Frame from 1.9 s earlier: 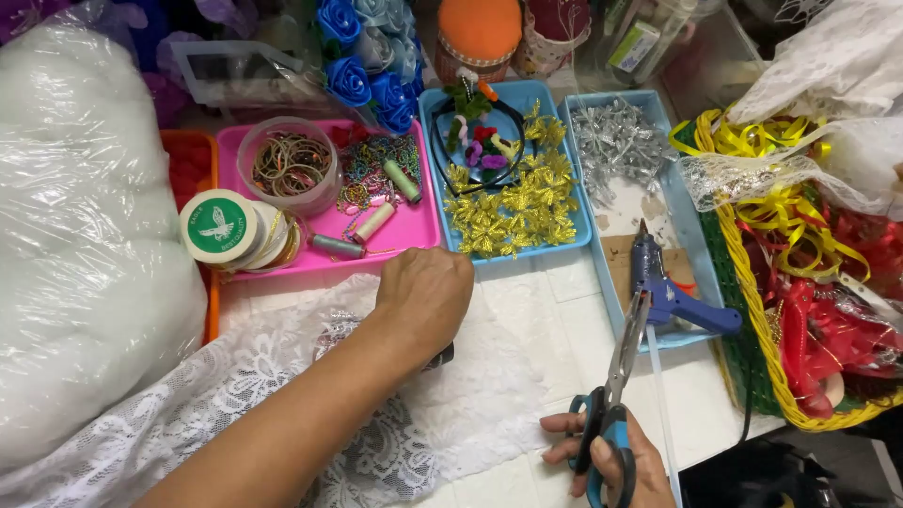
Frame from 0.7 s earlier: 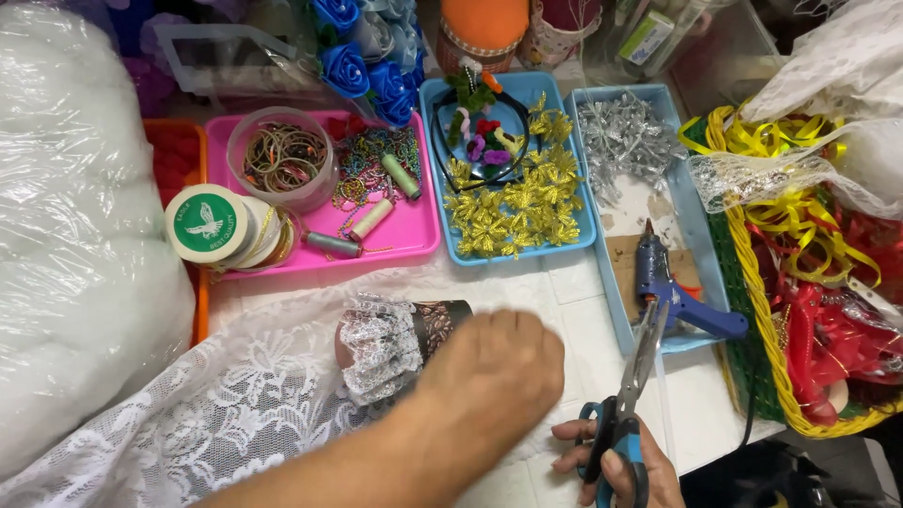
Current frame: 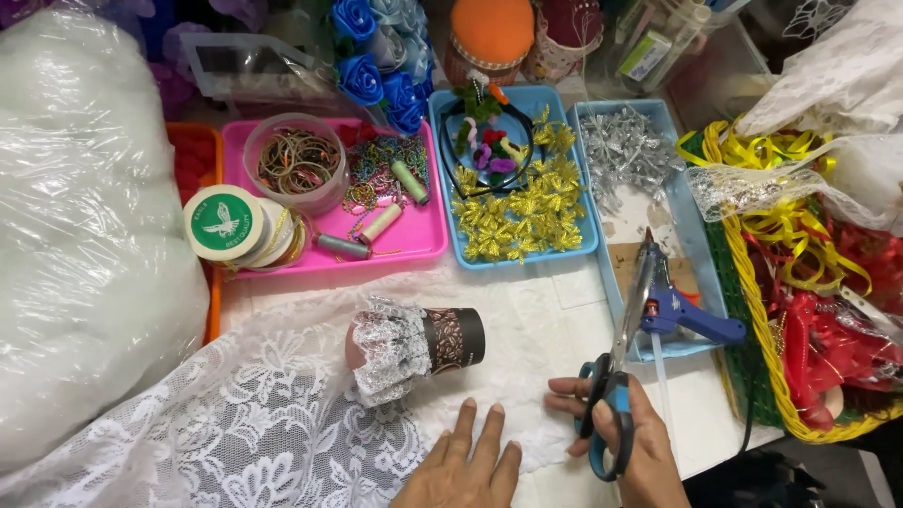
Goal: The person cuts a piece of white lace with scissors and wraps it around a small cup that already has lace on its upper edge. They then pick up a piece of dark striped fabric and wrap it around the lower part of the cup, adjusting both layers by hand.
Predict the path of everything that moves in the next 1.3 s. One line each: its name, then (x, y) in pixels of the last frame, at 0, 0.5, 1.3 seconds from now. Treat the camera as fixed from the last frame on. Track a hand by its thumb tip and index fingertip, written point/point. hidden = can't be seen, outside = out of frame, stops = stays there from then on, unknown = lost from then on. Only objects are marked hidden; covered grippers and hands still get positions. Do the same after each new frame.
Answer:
scissors with blue and black handles: (618, 364) (581, 294) (625, 404)
left hand: (514, 477)/(513, 446) (477, 492)/(484, 463) (479, 471)/(477, 470)
right hand: (594, 395)/(580, 375) (559, 325)/(536, 313) (605, 438)/(584, 412)

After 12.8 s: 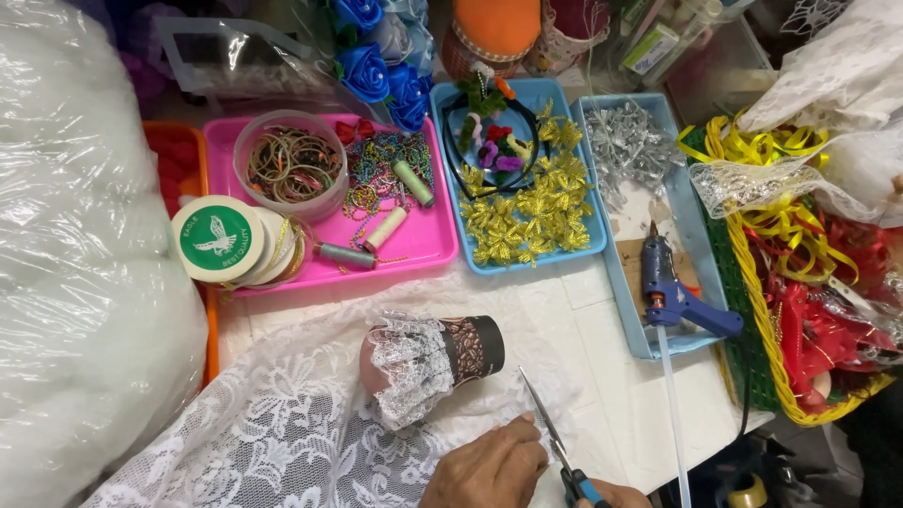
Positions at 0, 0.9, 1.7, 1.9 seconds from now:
scissors with blue and black handles: (563, 454) (558, 445) (555, 434) (554, 432)
right hand: (582, 498)/(574, 503) (579, 499)/(580, 499) (563, 468)/(563, 492) (562, 463)/(566, 493)

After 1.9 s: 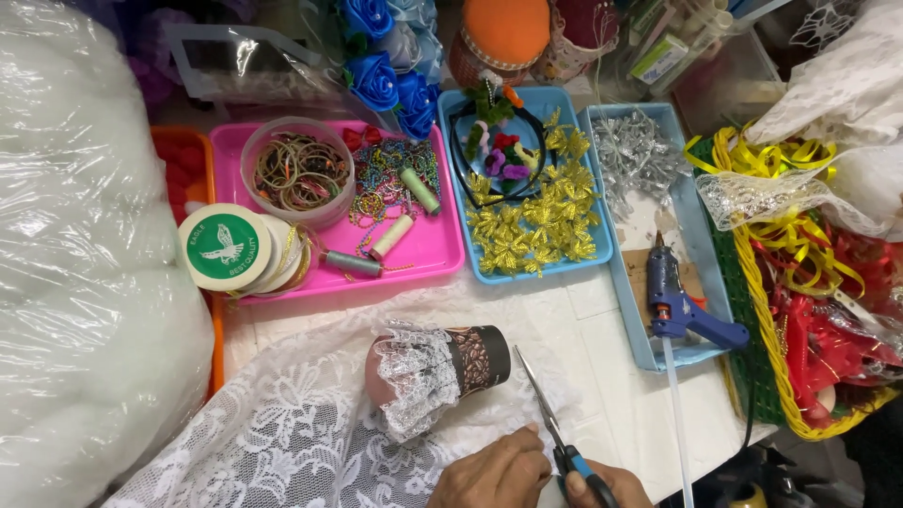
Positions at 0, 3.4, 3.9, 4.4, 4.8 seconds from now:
scissors with blue and black handles: (556, 437) hidden (551, 417) (551, 413) (550, 409)
large white lace fabric: (302, 433) (308, 417) stops

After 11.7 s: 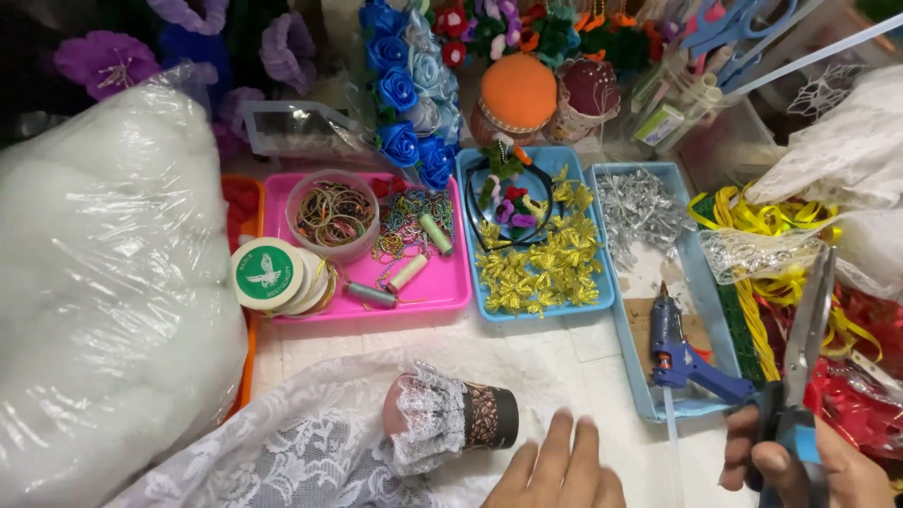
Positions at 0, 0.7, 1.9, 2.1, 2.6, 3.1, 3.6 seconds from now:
scissors with blue and black handles: (793, 395) (838, 425) (674, 435) (574, 386) (567, 294) (574, 301) (575, 300)
small dark paper cup with lace trim: (450, 416) (450, 416) (450, 416) (459, 428) (369, 403) (443, 434) (462, 408)
small white lace scrap: hidden (574, 332) (620, 406) (620, 406) (620, 406) hidden hidden
left hand: (613, 473)/(587, 487) (589, 292)/(599, 290) (466, 463)/(470, 350) (441, 465)/(447, 397) (363, 451)/(335, 373) (437, 484)/(427, 393) (467, 435)/(436, 353)
right hand: (746, 433)/(738, 428) (795, 473)/(772, 451) (650, 464)/(680, 449) (593, 426)/(624, 412) (578, 331)/(594, 316) (582, 361)/(583, 319) (494, 444)/(470, 358)

